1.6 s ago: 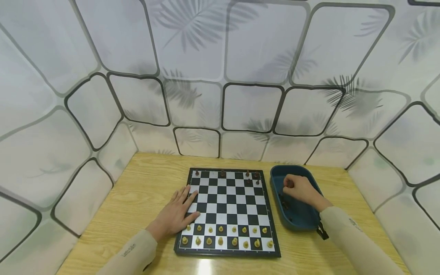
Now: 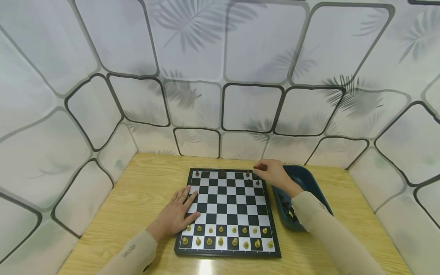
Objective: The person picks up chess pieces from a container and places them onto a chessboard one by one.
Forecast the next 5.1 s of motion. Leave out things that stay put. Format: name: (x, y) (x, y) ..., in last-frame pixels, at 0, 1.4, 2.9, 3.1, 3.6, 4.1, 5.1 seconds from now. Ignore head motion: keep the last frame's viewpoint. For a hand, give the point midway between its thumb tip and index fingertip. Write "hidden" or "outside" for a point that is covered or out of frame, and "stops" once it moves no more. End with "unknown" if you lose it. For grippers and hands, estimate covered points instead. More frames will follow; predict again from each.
dark brown chess pawn: (256, 168) (240, 174) (239, 180) stops
right hand: (253, 169) (239, 176) (237, 181) (238, 181) (238, 180) (254, 165) (291, 174)

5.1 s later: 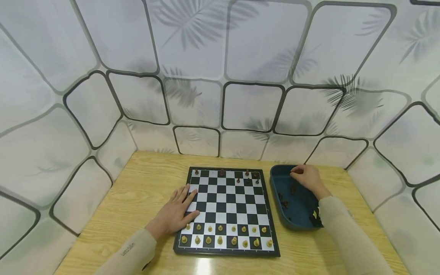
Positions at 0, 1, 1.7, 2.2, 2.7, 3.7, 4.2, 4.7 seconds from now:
dark brown chess piece: (293, 189) (292, 188) (292, 186) (291, 184) (290, 182) (281, 174) (275, 168) (268, 167)
right hand: (290, 173) (293, 186) (291, 188) (291, 186) (289, 182) (280, 174) (273, 170) (266, 169)

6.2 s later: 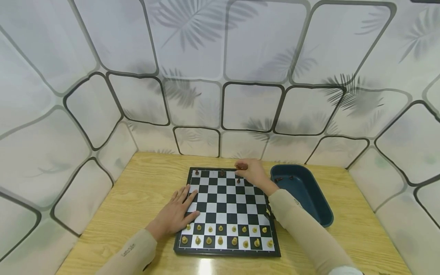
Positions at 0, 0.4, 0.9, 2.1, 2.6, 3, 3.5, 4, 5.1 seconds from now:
dark brown chess piece: (241, 167) (238, 166) (231, 165) (210, 165) (207, 168) (206, 169) stops
right hand: (234, 169) (231, 171) (224, 167) (205, 168) (203, 171) (203, 172) (202, 172) (210, 163) (269, 159)

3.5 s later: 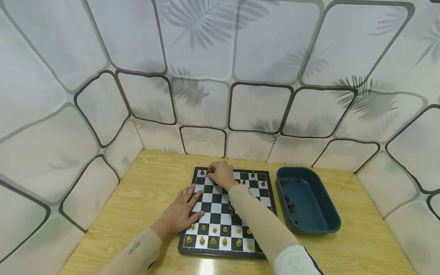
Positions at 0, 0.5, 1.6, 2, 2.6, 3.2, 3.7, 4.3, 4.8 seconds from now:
tall dark brown chess piece: (285, 182) (285, 182) (285, 182) (285, 182) (285, 182) (284, 181) (286, 180) (287, 176) (285, 167)
right hand: (208, 172) (215, 163) (276, 161) (284, 166) (290, 177) (285, 180) (283, 181) (282, 177) (279, 167)

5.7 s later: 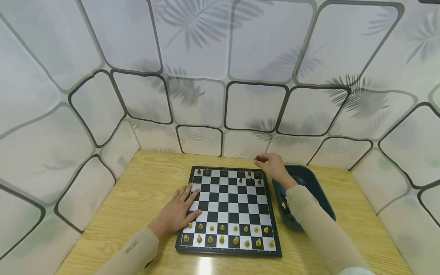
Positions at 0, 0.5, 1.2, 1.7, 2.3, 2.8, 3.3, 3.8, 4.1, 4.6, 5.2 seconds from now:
tall dark brown chess piece: (261, 160) (252, 160) (237, 167) (235, 168) (234, 169) (233, 170) stops
right hand: (255, 160) (246, 160) (234, 168) (231, 170) (230, 172) (231, 172) (233, 166) (257, 157) (274, 160) (291, 167) (293, 174)

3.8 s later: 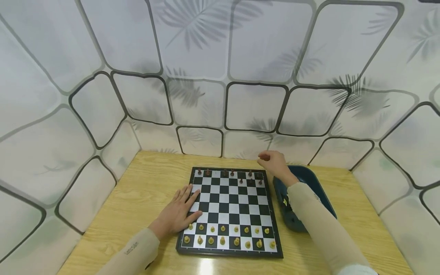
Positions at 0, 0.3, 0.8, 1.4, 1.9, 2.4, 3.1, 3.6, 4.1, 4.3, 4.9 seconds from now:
small dark brown chess piece: (295, 179) (295, 179) (295, 179) (295, 179) (295, 178) (295, 178) (294, 172) (287, 164) (274, 160) (266, 160) (252, 162)
right hand: (258, 158) (275, 161) (292, 167) (294, 174) (293, 177) (293, 179) (291, 173) (283, 164) (269, 161) (262, 161) (247, 163)

